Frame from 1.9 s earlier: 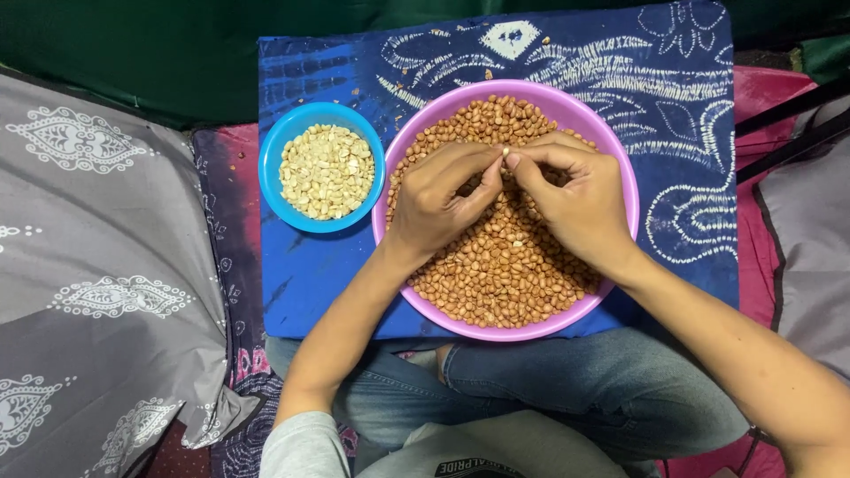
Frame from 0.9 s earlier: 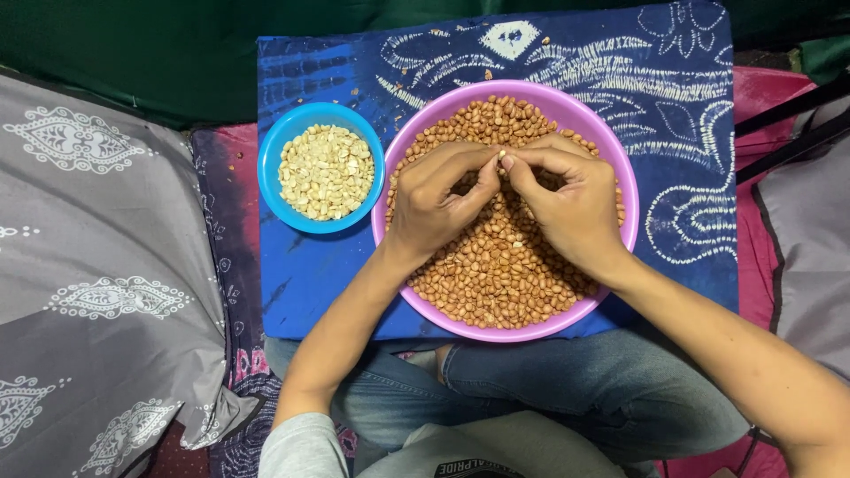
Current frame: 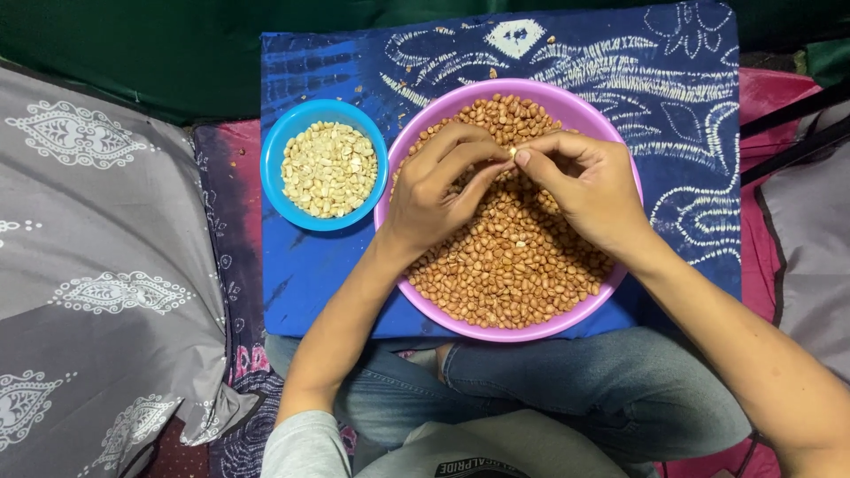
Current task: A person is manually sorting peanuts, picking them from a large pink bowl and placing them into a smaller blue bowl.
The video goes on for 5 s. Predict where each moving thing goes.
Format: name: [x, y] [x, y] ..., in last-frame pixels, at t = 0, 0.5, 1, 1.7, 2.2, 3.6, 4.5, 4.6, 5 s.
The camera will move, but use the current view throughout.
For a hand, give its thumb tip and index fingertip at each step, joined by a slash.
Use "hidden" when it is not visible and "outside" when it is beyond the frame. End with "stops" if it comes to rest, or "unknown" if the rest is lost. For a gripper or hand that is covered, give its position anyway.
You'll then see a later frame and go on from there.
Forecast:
left hand: [498, 158]/[505, 150] [501, 160]/[505, 160] [498, 159]/[504, 159] [498, 161]/[506, 159] [506, 167]/[511, 157] [505, 168]/[503, 151] [509, 172]/[503, 159] [511, 179]/[503, 166] [476, 152]/[486, 156]
right hand: [524, 159]/[513, 159] [525, 162]/[514, 162] [526, 161]/[514, 161] [522, 162]/[511, 164] [521, 156]/[523, 182] [511, 154]/[520, 181] [520, 155]/[518, 174] [516, 151]/[517, 169] [527, 174]/[527, 155]

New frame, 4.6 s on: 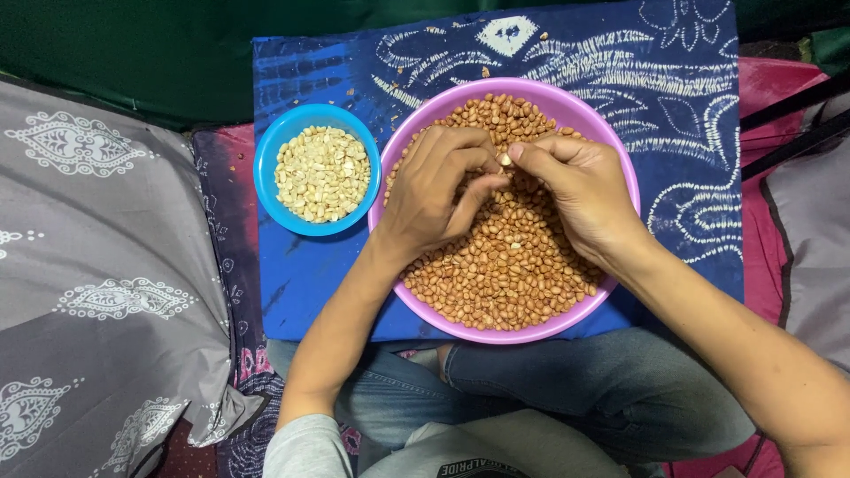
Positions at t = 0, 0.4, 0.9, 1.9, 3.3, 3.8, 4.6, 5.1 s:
left hand: [501, 179]/[494, 166] [467, 153]/[477, 156] [451, 137]/[474, 126] [437, 183]/[453, 159] [456, 212]/[451, 191] [456, 213]/[453, 195] [446, 206]/[443, 188] [451, 202]/[449, 195]
right hand: [506, 151]/[508, 169] [520, 173]/[519, 153] [481, 204]/[469, 198] [492, 194]/[477, 184] [482, 216]/[474, 205] [483, 211]/[474, 201] [474, 197]/[470, 198] [474, 195]/[467, 195]

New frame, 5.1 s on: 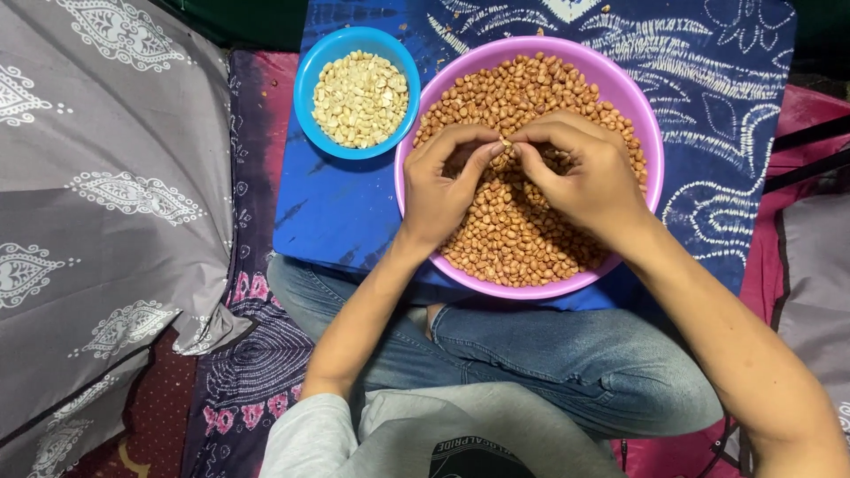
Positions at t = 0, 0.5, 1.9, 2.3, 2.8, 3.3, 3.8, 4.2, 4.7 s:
left hand: [497, 145]/[497, 137] [498, 140]/[504, 129] [504, 148]/[510, 147] [506, 144]/[512, 149] [512, 146]/[516, 150] [502, 147]/[511, 152] [506, 159]/[512, 156] [511, 170]/[511, 165] [503, 180]/[506, 175]
right hand: [520, 144]/[514, 142] [526, 139]/[518, 136] [534, 146]/[524, 145] [524, 148]/[526, 141] [530, 148]/[532, 144] [534, 144]/[527, 142] [530, 152]/[523, 150] [549, 146]/[548, 151] [533, 194]/[524, 183]

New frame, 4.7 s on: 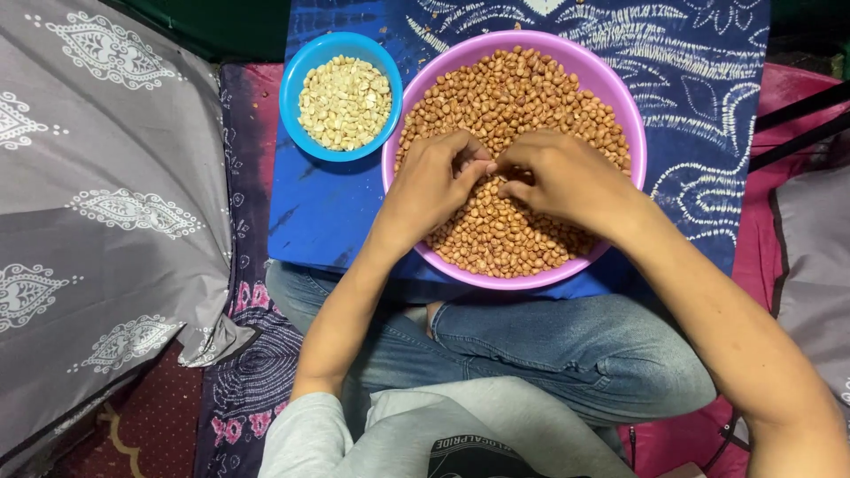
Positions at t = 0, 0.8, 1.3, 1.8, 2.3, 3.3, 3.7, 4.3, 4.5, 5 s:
left hand: [484, 169]/[486, 163] [428, 146]/[445, 130] [349, 114]/[338, 96] [363, 115]/[356, 105] [436, 166]/[456, 132] [507, 144]/[495, 107] [511, 124]/[510, 96] [509, 137]/[519, 114] [505, 138]/[511, 117] [491, 120]/[514, 98]
right hand: [515, 181]/[507, 171] [470, 145]/[455, 130] [368, 111]/[354, 96] [391, 103]/[374, 89] [516, 156]/[496, 138] [544, 188]/[528, 137] [540, 172]/[516, 149] [528, 160]/[518, 147] [528, 183]/[512, 140] [531, 173]/[516, 133]

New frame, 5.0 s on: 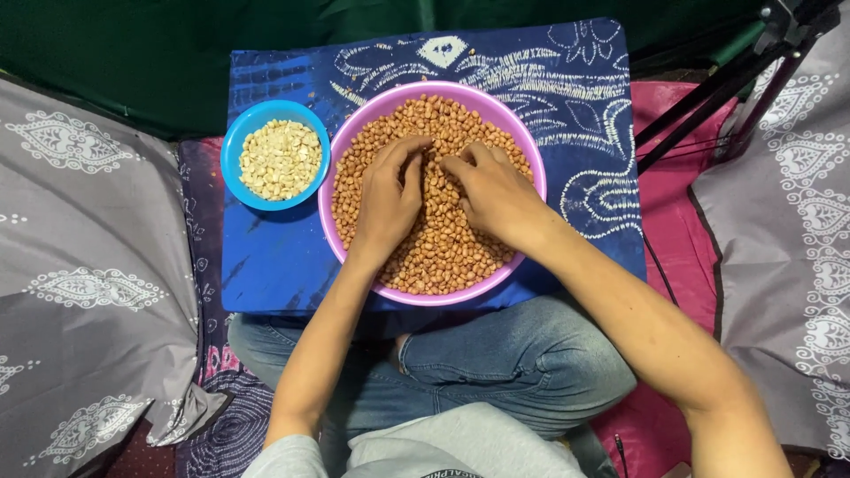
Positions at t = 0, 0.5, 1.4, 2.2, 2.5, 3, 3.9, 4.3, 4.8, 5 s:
left hand: [414, 157]/[432, 136] [433, 173]/[429, 165] [435, 183]/[444, 168] [439, 181]/[440, 167] [420, 171]/[431, 155] [421, 176]/[425, 164] [416, 155]/[423, 146] [418, 168]/[421, 158] [417, 174]/[421, 157] [427, 177]/[425, 163]

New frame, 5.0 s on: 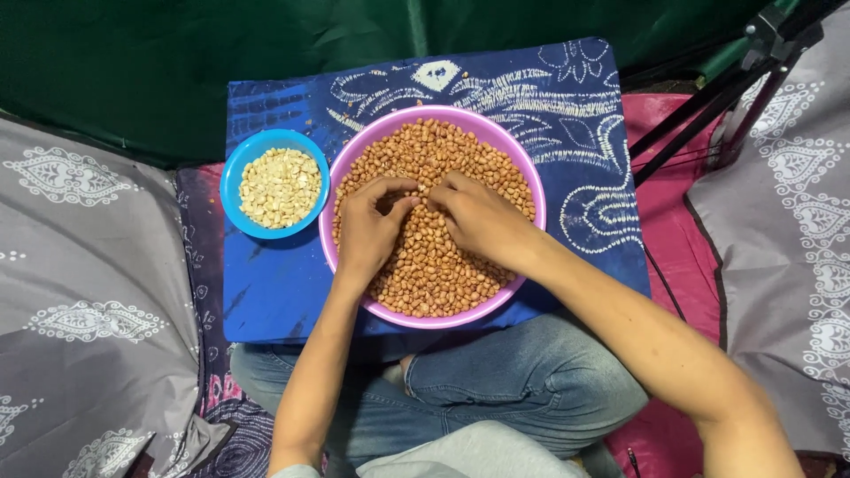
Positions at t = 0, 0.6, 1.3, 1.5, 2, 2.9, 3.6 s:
left hand: [419, 201]/[417, 187] [404, 186]/[403, 167] [413, 206]/[414, 194] [412, 209]/[416, 194] [417, 199]/[424, 194] [410, 204]/[417, 197] [396, 202]/[404, 194]
right hand: [453, 224]/[432, 203] [448, 222]/[420, 201] [441, 236]/[417, 225] [449, 233]/[426, 230] [446, 203]/[432, 178] [452, 218]/[431, 200] [433, 237]/[411, 231]

